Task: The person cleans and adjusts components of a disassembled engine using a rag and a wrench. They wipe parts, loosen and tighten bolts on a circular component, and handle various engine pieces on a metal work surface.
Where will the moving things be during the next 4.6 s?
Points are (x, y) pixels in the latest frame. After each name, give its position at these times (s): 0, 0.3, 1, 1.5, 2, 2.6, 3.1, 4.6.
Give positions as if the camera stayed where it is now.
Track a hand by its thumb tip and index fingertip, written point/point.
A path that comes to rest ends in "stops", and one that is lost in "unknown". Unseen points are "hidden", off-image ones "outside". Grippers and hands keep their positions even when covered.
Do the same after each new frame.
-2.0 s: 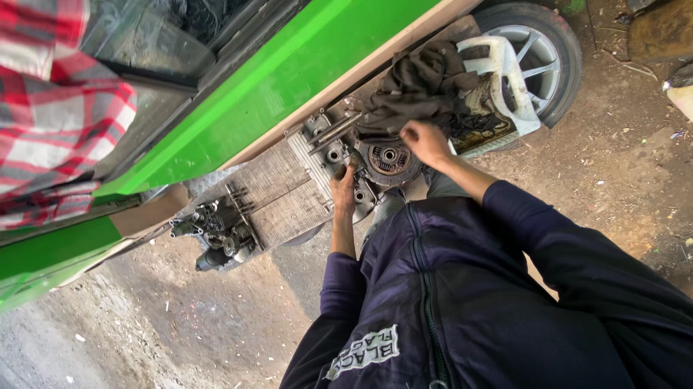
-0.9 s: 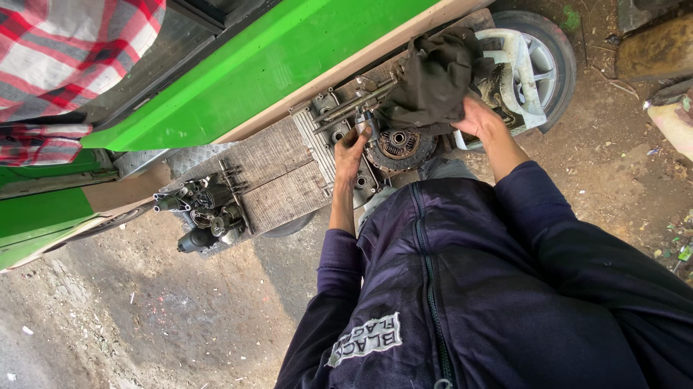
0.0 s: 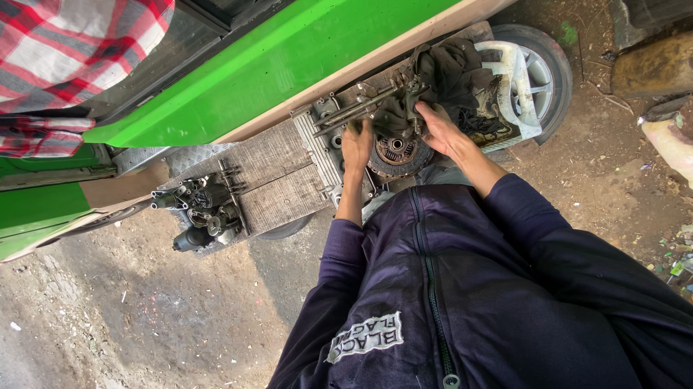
cylindrical metal starter solenoid: (413, 99) (417, 100) (413, 99) (413, 101) (397, 98) (396, 103) (403, 120) (372, 103)
left hand: (369, 117)/(369, 127) (390, 131)/(399, 134) (402, 117)/(399, 113) (407, 118)/(397, 112) (399, 115)/(391, 111) (392, 115)/(388, 112) (386, 113)/(391, 111) (376, 118)/(377, 116)
right hand: (417, 102)/(407, 103) (434, 87)/(411, 96) (427, 91)/(410, 98) (427, 89)/(409, 93) (414, 101)/(403, 107) (408, 118)/(398, 114) (417, 108)/(406, 113) (400, 121)/(404, 107)

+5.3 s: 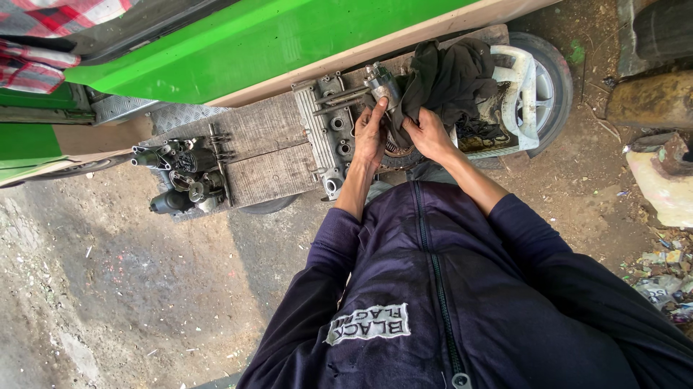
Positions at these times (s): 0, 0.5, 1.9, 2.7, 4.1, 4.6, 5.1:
dark grey rag: (446, 81) (440, 77) (437, 81) (444, 77) (436, 102) (454, 91) (452, 96)
cylindrical metal starter solenoid: (383, 88) (372, 87) (414, 95) (416, 86) (401, 115) (417, 103) (416, 93)
left hand: (381, 101)/(383, 110) (369, 100)/(379, 101) (395, 123)/(396, 123) (400, 110)/(399, 113) (381, 139)/(389, 135) (407, 130)/(403, 128) (410, 120)/(404, 116)
right hand: (403, 117)/(404, 117) (405, 112)/(407, 105) (442, 90)/(420, 88) (451, 93)/(450, 85) (425, 139)/(413, 133) (434, 105)/(422, 105) (426, 110)/(419, 107)

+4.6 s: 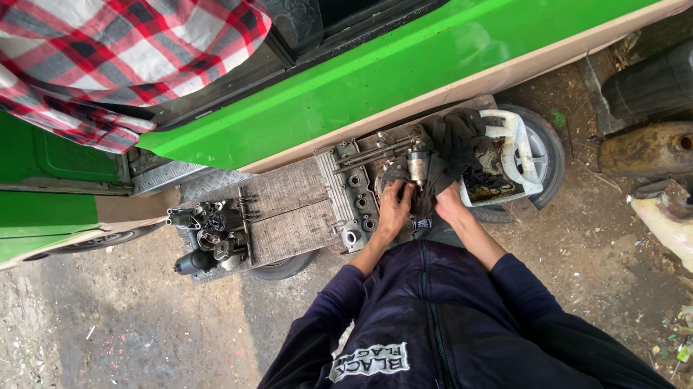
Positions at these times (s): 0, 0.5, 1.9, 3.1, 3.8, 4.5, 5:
dark grey rag: (448, 153) (447, 157) (437, 152) (446, 147) (436, 151) (433, 157) (439, 152)
cylindrical metal starter solenoid: (418, 165) (417, 158) (407, 156) (420, 161) (396, 161) (393, 173) (392, 162)
left hand: (411, 185)/(407, 184) (414, 176)/(408, 173) (421, 178)/(405, 176) (431, 189)/(413, 186) (393, 175)/(387, 174) (389, 176)/(394, 189) (385, 174)/(389, 182)
right hand: (433, 166)/(422, 167) (426, 171)/(420, 169) (419, 176)/(417, 160) (435, 162)/(428, 155) (416, 181)/(412, 172) (414, 188)/(414, 180) (431, 173)/(428, 166)

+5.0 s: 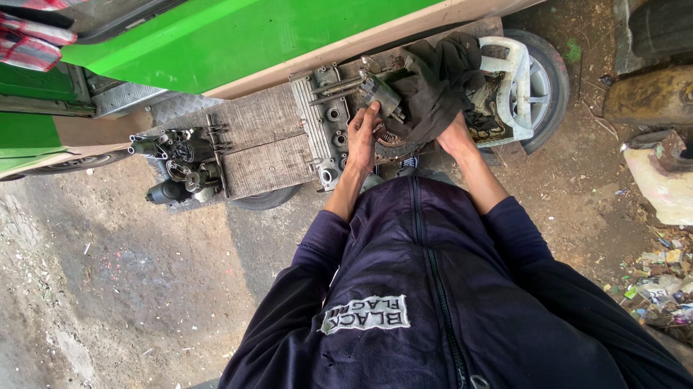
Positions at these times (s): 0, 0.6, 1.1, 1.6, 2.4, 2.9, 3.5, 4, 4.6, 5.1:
dark grey rag: (437, 84) (440, 84) (434, 87) (496, 60) (420, 79) (430, 86) (426, 87) (445, 55) (480, 32) (500, 36)
cylindrical metal starter solenoid: (381, 94) (411, 96) (442, 91) (519, 35) hidden hidden (333, 115) (349, 106) stops
left hand: (372, 109)/(376, 119) (391, 106)/(394, 111) (382, 113)/(381, 107) (385, 137)/(387, 129) (324, 200)/(323, 194) (326, 187)/(326, 182) (346, 125)/(337, 119) (425, 98)/(422, 75) (423, 116)/(419, 94) (399, 151)/(392, 138)
right hand: (425, 109)/(423, 101) (427, 102)/(424, 100) (460, 87)/(442, 92) (519, 45)/(530, 27) (335, 108)/(344, 101) (342, 118)/(351, 106) (350, 119)/(351, 114) (450, 88)/(459, 67) (487, 48)/outside (433, 133)/(429, 118)

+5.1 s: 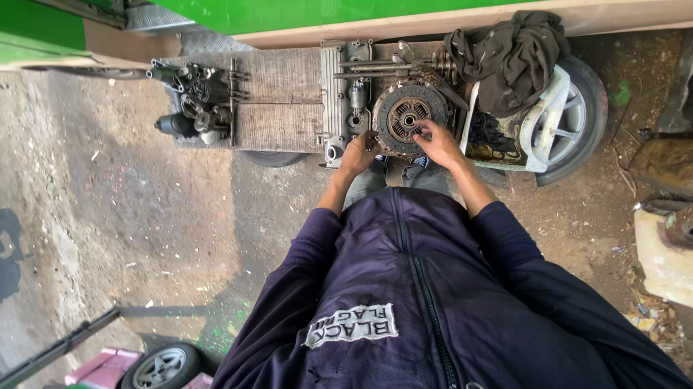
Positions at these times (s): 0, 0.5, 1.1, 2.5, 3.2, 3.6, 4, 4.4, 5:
round metal end cap: (205, 122) (205, 122) (205, 122) (194, 115) (209, 112) (229, 122) (303, 124) (341, 129) (363, 117)
left hand: (378, 146)/(375, 132) (346, 146)/(346, 134) (269, 168)/(269, 157) (209, 124)/(183, 117) (217, 118)/(204, 114) (233, 128)/(227, 121) (306, 135)/(300, 122) (344, 135)/(340, 132) (367, 124)/(356, 118)
right hand: (414, 138)/(415, 123) (374, 140)/(370, 133) (303, 165)/(303, 159) (201, 134)/(203, 133) (226, 129)/(228, 125) (243, 126)/(246, 121) (320, 128)/(321, 123) (403, 129)/(406, 126) (409, 146)/(425, 128)

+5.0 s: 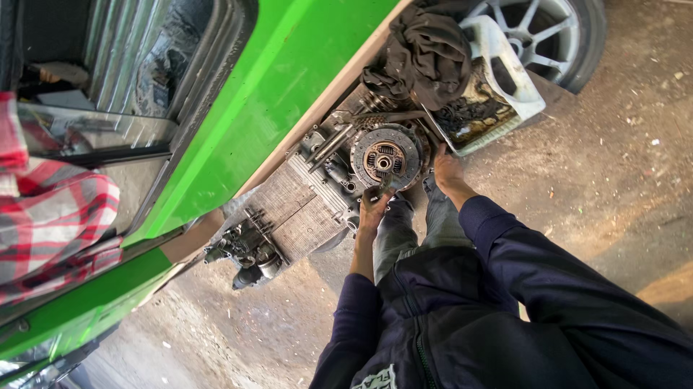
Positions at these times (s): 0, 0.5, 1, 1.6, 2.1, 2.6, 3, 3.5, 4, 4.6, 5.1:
round metal end cap: (382, 186) (380, 181) (385, 174) (386, 164) (383, 161) (383, 161) (381, 160) (383, 156) stops
small wire brush: (430, 138) (430, 138) (439, 124) (432, 177) (386, 186) (387, 183) (379, 188) stops
left hand: (390, 191)/(377, 187) (388, 185)/(377, 181) (394, 182)/(379, 174) (399, 183)/(369, 156) (390, 178)/(363, 161) (384, 176)/(369, 168) (383, 174)/(371, 171) (385, 171)/(372, 171) (385, 170)/(377, 168) stops
right hand: (440, 166)/(441, 140) (439, 148)/(448, 137) (441, 151)/(451, 124) (446, 179)/(453, 173) (410, 183)/(407, 165) (409, 181)/(403, 162) (401, 192)/(391, 169) (400, 194)/(386, 166) (399, 189)/(386, 162) (400, 187)/(384, 162) (403, 191)/(392, 164)

